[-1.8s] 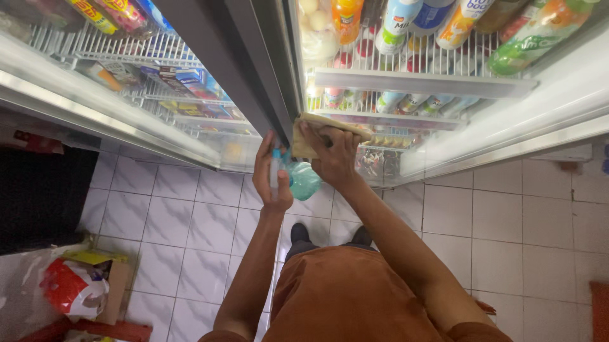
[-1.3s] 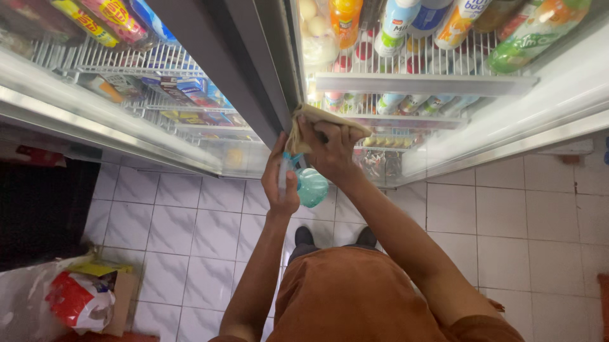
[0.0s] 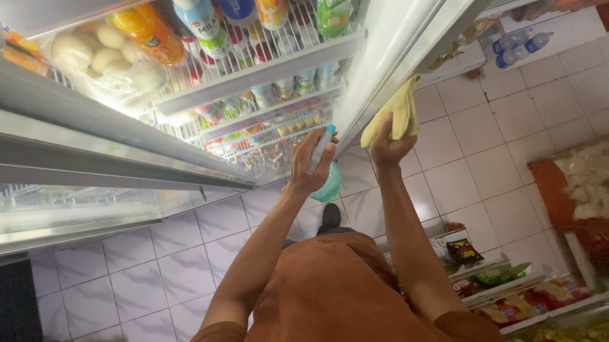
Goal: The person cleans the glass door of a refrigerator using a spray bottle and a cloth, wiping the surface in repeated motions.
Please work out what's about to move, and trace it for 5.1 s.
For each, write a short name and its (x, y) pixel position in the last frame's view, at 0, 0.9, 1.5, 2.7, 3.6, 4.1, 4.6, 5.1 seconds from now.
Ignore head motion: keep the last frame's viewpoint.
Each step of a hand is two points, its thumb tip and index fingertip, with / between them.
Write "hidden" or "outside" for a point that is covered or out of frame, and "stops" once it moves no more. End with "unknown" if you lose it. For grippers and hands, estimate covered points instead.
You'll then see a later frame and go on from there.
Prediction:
teal spray bottle: (325, 171) (195, 212) (158, 229) (166, 224) (236, 204) (174, 228) (261, 210) (329, 181)
yellow cloth: (394, 114) (213, 150) (192, 167) (175, 171) (306, 134) (169, 179) (310, 145) (385, 138)
left hand: (333, 144)/(332, 132) (177, 205)/(179, 183) (135, 219)/(146, 194) (144, 221)/(157, 198) (223, 189)/(227, 172) (154, 220)/(159, 201) (258, 191)/(263, 180) (335, 154)/(334, 148)
right hand: (388, 114)/(399, 96) (207, 165)/(200, 138) (196, 175)/(175, 167) (170, 181)/(151, 175) (290, 137)/(300, 127) (170, 187)/(153, 175) (305, 141)/(310, 133) (380, 142)/(387, 130)

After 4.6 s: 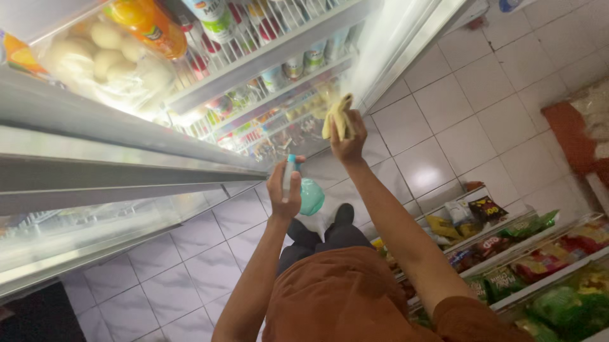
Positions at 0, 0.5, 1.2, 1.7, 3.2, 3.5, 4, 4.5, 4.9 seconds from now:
teal spray bottle: (303, 190) (366, 152) (306, 176) (266, 205) (269, 184) (322, 149) (333, 137) (228, 186) (233, 190)
yellow cloth: (338, 118) (414, 100) (324, 119) (237, 163) (255, 148) (341, 106) (384, 77) (234, 111) (211, 134)
left hand: (296, 170)/(299, 159) (368, 122)/(366, 117) (296, 154)/(293, 147) (245, 194)/(242, 186) (256, 182)/(249, 167) (316, 139)/(313, 126) (334, 124)/(330, 112) (213, 196)/(211, 160) (218, 197)/(209, 161)
right hand: (332, 115)/(337, 106) (410, 104)/(416, 91) (319, 126)/(320, 117) (242, 173)/(227, 162) (251, 158)/(242, 145) (332, 107)/(336, 94) (374, 86)/(393, 59) (220, 122)/(205, 109) (210, 146)/(187, 142)

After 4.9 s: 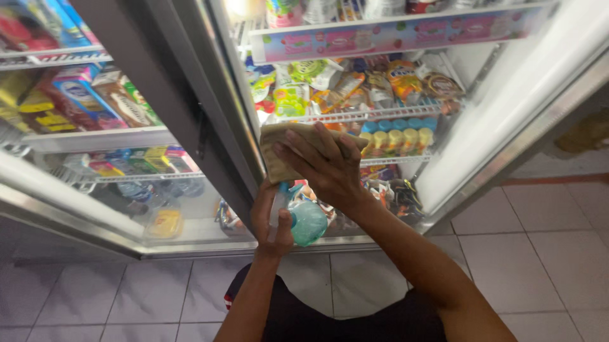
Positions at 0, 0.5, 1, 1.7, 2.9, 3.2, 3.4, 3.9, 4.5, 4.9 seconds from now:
teal spray bottle: (300, 218) (421, 252) (379, 242) (285, 228) (379, 223) (290, 218) (262, 222) (304, 218) (423, 214) (380, 220)
yellow cloth: (304, 148) (510, 183) (446, 170) (298, 129) (428, 148) (312, 141) (279, 150) (321, 161) (479, 158) (423, 171)
left hand: (284, 212)/(286, 180) (438, 233)/(435, 213) (389, 231)/(384, 201) (276, 226)/(277, 185) (380, 205)/(379, 165) (271, 212)/(271, 170) (241, 222)/(245, 183) (295, 210)/(291, 180) (430, 201)/(426, 177) (378, 208)/(376, 187)
right hand: (296, 163)/(280, 145) (502, 192)/(512, 170) (421, 184)/(431, 161) (283, 146)/(259, 127) (409, 166)/(408, 142) (307, 158)/(283, 139) (273, 167)/(243, 152) (309, 176)/(295, 164) (456, 164)/(467, 148) (407, 184)/(413, 162)

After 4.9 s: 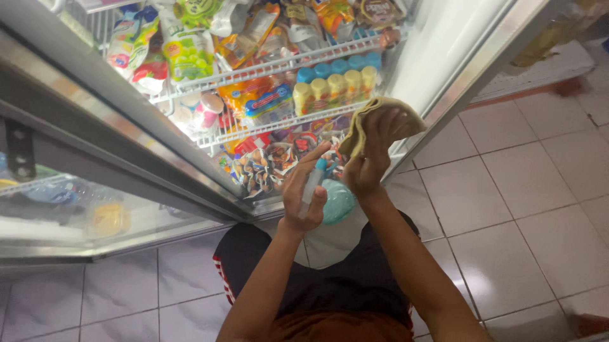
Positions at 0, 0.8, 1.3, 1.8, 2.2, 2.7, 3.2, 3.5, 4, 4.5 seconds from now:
teal spray bottle: (328, 196) (264, 220) (334, 218) (356, 205) (276, 222) (243, 227) (328, 212) (340, 212) (255, 227) (221, 239)
yellow cloth: (381, 125) (255, 159) (384, 140) (435, 138) (318, 149) (247, 176) (391, 143) (418, 136) (276, 169) (229, 185)
left hand: (322, 185)/(323, 155) (237, 218)/(248, 195) (328, 194)/(334, 181) (355, 170)/(358, 160) (257, 201)/(265, 186) (227, 227)/(227, 206) (332, 202)/(329, 184) (348, 202)/(342, 183) (248, 220)/(246, 197) (207, 241)/(211, 217)
right hand: (365, 143)/(369, 116) (252, 181)/(229, 166) (374, 147)/(369, 130) (423, 148)/(450, 123) (299, 158)/(300, 137) (230, 192)/(211, 180) (375, 150)/(371, 134) (404, 145)/(422, 126) (262, 184)/(246, 171) (217, 201)/(197, 189)

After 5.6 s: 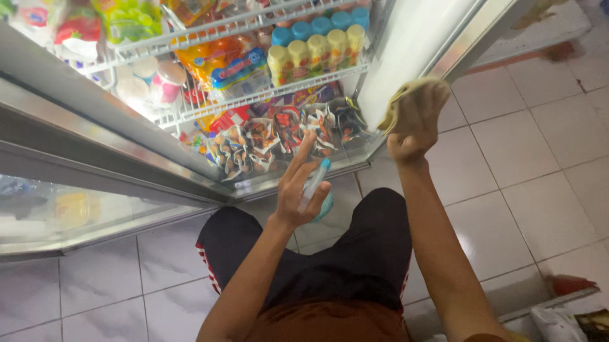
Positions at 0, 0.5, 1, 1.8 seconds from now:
teal spray bottle: (318, 195) (262, 217) (226, 227) (362, 271)
yellow cloth: (414, 105) (313, 150) (225, 182) (403, 220)
left hand: (330, 182)/(323, 164) (260, 205)/(257, 187) (207, 228)/(206, 201) (373, 253)/(382, 236)
right hand: (402, 112)/(404, 98) (304, 167)/(299, 148) (223, 198)/(204, 189) (409, 221)/(406, 212)

